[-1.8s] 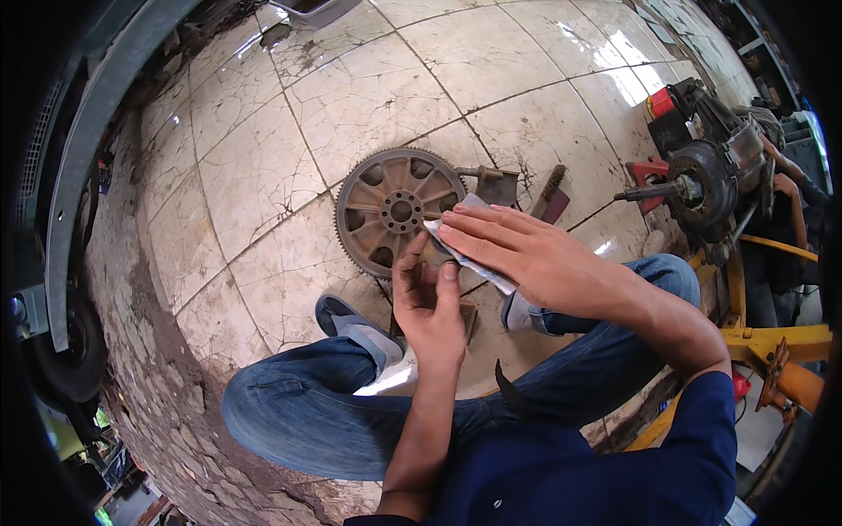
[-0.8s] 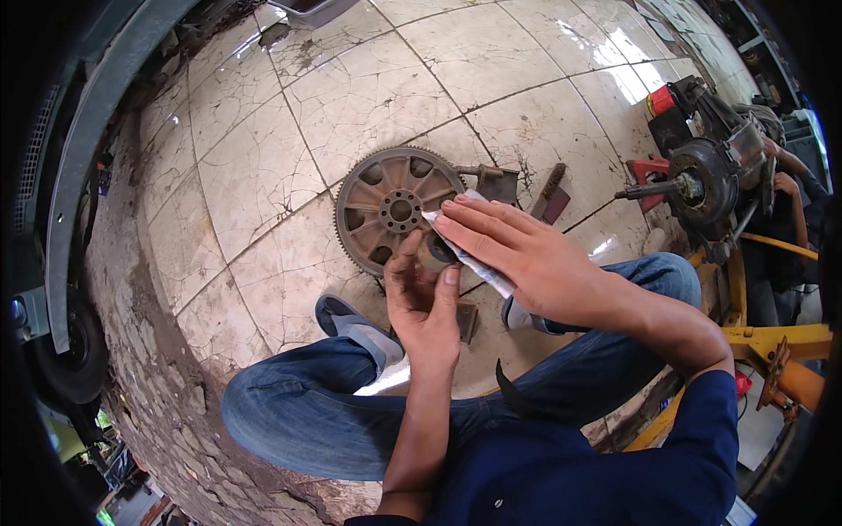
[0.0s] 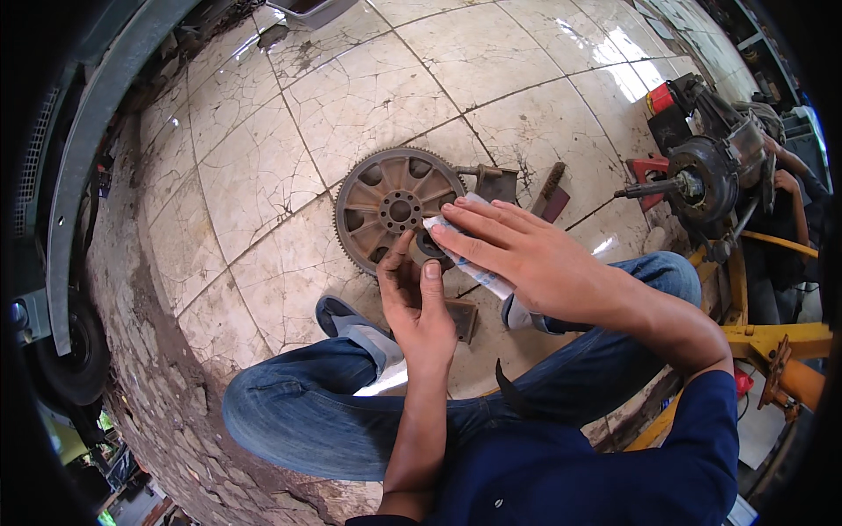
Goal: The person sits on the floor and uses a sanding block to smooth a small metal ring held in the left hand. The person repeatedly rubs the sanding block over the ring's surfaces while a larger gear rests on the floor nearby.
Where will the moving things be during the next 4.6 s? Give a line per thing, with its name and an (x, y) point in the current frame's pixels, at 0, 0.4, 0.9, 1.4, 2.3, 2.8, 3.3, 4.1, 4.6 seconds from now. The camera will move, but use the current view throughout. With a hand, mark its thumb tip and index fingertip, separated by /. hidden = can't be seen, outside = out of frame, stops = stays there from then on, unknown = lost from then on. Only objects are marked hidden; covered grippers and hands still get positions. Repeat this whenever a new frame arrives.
small metal ring: (432, 246) (434, 255) (439, 275) (452, 296) (442, 282) (442, 249) (447, 250) (434, 248) (434, 248)
folded sandpaper sanding block: (470, 246) (486, 234) (480, 237) (478, 238) (479, 232) (481, 228) (461, 247) (458, 249) (465, 251)
left hand: (432, 262)/(406, 233) (441, 275)/(407, 232) (437, 287)/(415, 239) (451, 294)/(430, 265) (438, 291)/(421, 251) (434, 256)/(426, 226) (465, 265)/(430, 237) (458, 260)/(428, 245) (454, 260)/(424, 246)
right hand: (491, 266)/(441, 225) (497, 249)/(450, 198) (493, 250)/(447, 208) (503, 249)/(446, 211) (499, 246)/(451, 205) (505, 244)/(454, 202) (472, 266)/(443, 225) stops

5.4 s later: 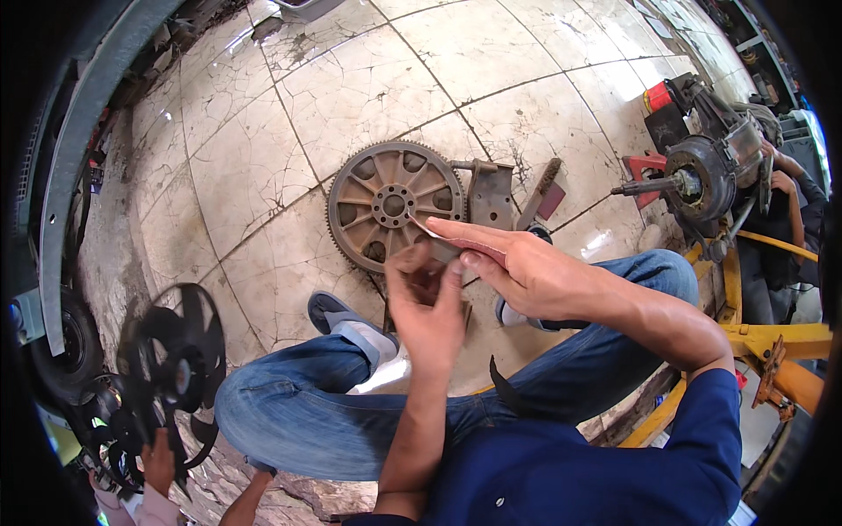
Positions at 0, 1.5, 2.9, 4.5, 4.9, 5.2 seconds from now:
small metal ring: (445, 251) (444, 234) (449, 246) hidden (427, 250) (414, 244)
folded sandpaper sanding block: (463, 243) (461, 232) (457, 239) (446, 272) (444, 249) (443, 249)
left hand: (458, 262)/(423, 247) (461, 251)/(434, 237) (457, 253)/(436, 246) (431, 278)/(401, 244) (447, 259)/(424, 243) (432, 253)/(414, 239)
right hand: (464, 259)/(437, 224) (470, 246)/(441, 220) (465, 254)/(431, 221) (463, 286)/(419, 237) (459, 272)/(427, 224) (456, 274)/(426, 227)

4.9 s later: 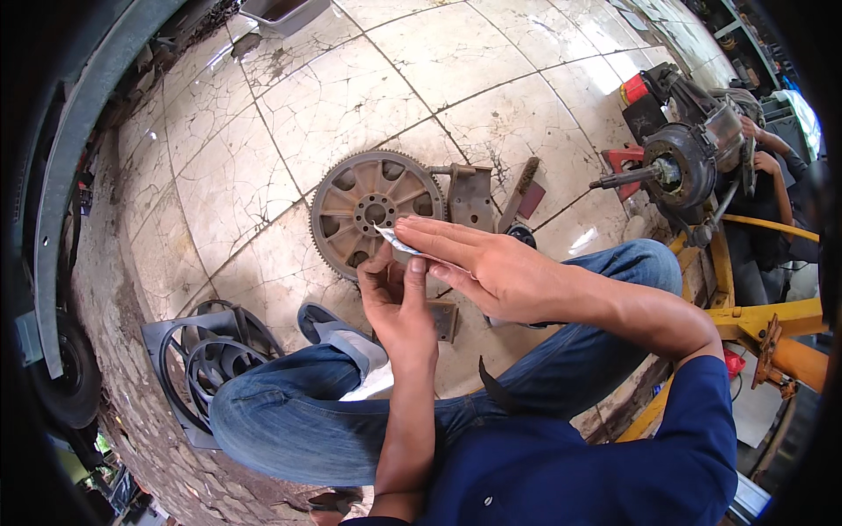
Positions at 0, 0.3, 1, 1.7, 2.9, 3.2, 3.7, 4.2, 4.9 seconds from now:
small metal ring: (405, 254) (392, 249) (410, 253) (429, 257) (414, 253) (426, 255) (433, 257) (427, 254) (399, 243)
folded sandpaper sanding block: (418, 251) (418, 251) (420, 246) (426, 244) (424, 245) (429, 239) stops
right hand: (435, 272)/(401, 228) (431, 275)/(401, 231) (429, 267)/(399, 227) (433, 266)/(403, 229) stops

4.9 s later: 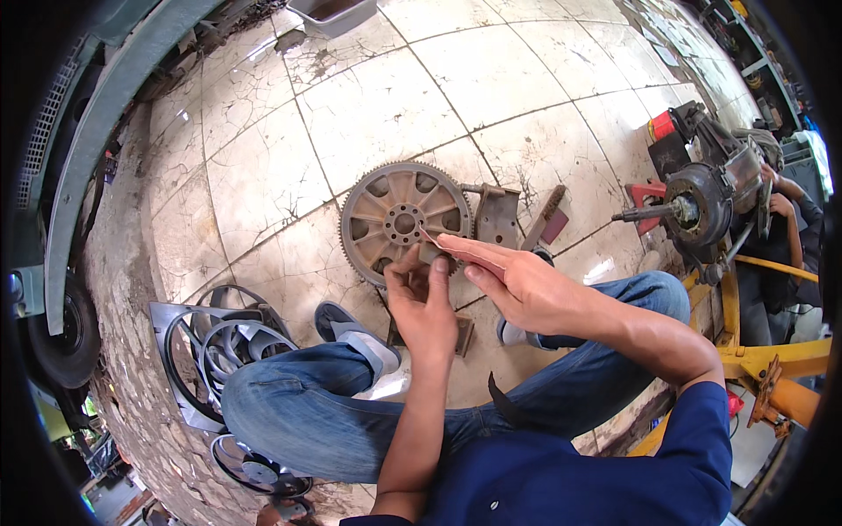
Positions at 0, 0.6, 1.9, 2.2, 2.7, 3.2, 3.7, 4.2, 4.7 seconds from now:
small metal ring: (433, 254) (453, 264) (444, 263) stops
folded sandpaper sanding block: (464, 254) (465, 252) (478, 227) (467, 254) (469, 243) (469, 244) (469, 239) (465, 245) (467, 256)
left hand: (448, 262)/(427, 252) (463, 270)/(441, 256) (447, 290)/(424, 244) (453, 283)/(425, 250) (445, 279)/(423, 249) (441, 278)/(425, 248) stops
right hand: (468, 272)/(446, 238) (469, 268)/(444, 236) (502, 263)/(463, 221) (489, 287)/(443, 260) (490, 280)/(449, 250) (489, 282)/(448, 252) (488, 279)/(447, 245) (486, 280)/(446, 250) (487, 286)/(447, 254)

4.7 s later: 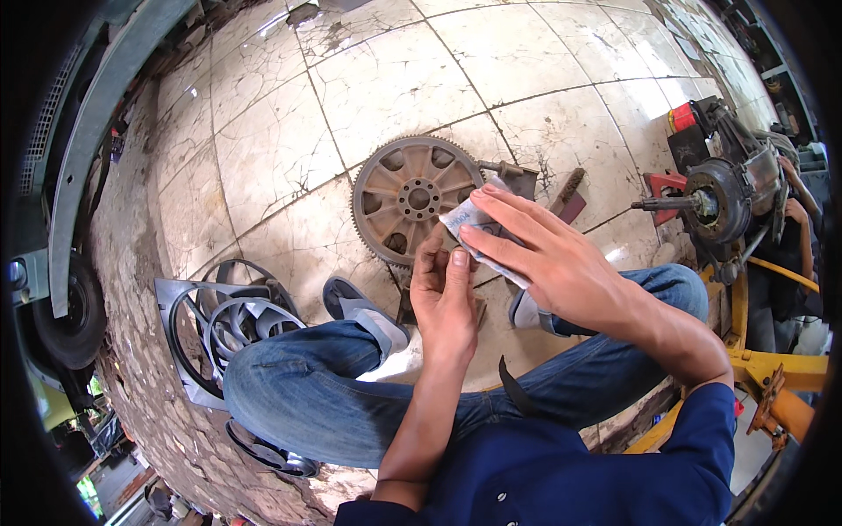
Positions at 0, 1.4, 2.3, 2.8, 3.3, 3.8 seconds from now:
folded sandpaper sanding block: (488, 234) (495, 206) (483, 226) (486, 220) (485, 215) (498, 203)
right hand: (508, 267)/(468, 231) (516, 238)/(474, 207) (506, 261)/(459, 227) (510, 250)/(471, 218) (517, 252)/(474, 216) (520, 238)/(474, 204)

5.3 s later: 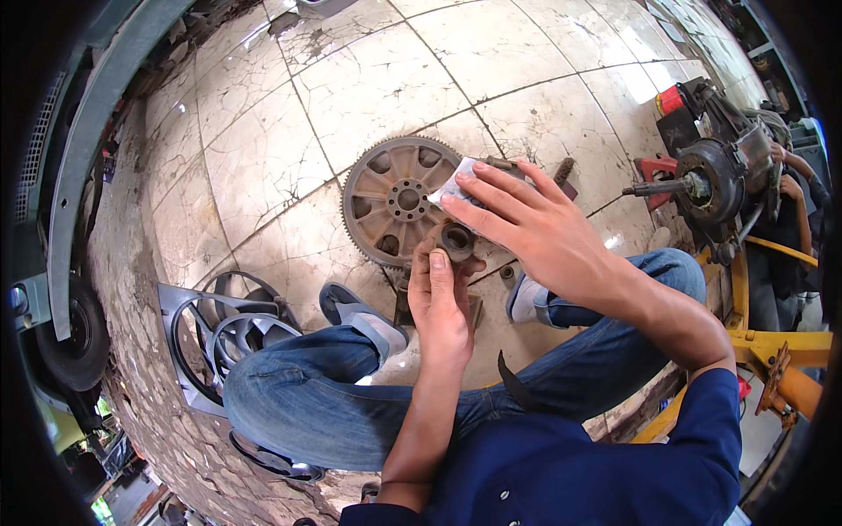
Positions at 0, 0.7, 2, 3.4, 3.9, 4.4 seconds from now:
folded sandpaper sanding block: (474, 201) (464, 221) (459, 219) (456, 227) (454, 227) (448, 243)
left hand: (433, 252)/(444, 224) (433, 251)/(445, 223) (438, 260)/(440, 223) (426, 262)/(434, 221) (419, 261)/(429, 220) (418, 264)/(432, 221)
right hand: (499, 238)/(445, 207) (497, 244)/(449, 206) (496, 244)/(445, 220) (483, 263)/(437, 243) (479, 268)/(433, 245) (480, 270)/(434, 247)

